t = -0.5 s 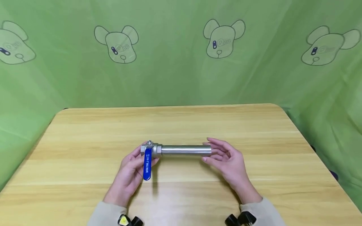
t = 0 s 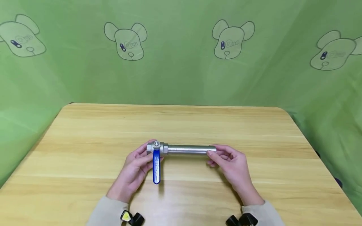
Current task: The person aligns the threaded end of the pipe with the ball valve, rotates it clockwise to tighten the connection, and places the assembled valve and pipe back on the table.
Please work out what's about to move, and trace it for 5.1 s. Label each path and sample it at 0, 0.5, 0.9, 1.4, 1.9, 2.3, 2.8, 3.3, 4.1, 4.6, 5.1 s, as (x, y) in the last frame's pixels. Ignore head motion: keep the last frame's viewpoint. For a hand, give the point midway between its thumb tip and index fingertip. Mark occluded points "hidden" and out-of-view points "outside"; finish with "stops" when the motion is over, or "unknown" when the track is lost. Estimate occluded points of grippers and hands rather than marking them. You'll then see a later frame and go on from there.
right hand: (218, 149) (216, 147) (217, 151) (217, 151) (218, 151) (216, 153) (218, 153) (216, 151) (215, 153) (216, 151) (211, 153)

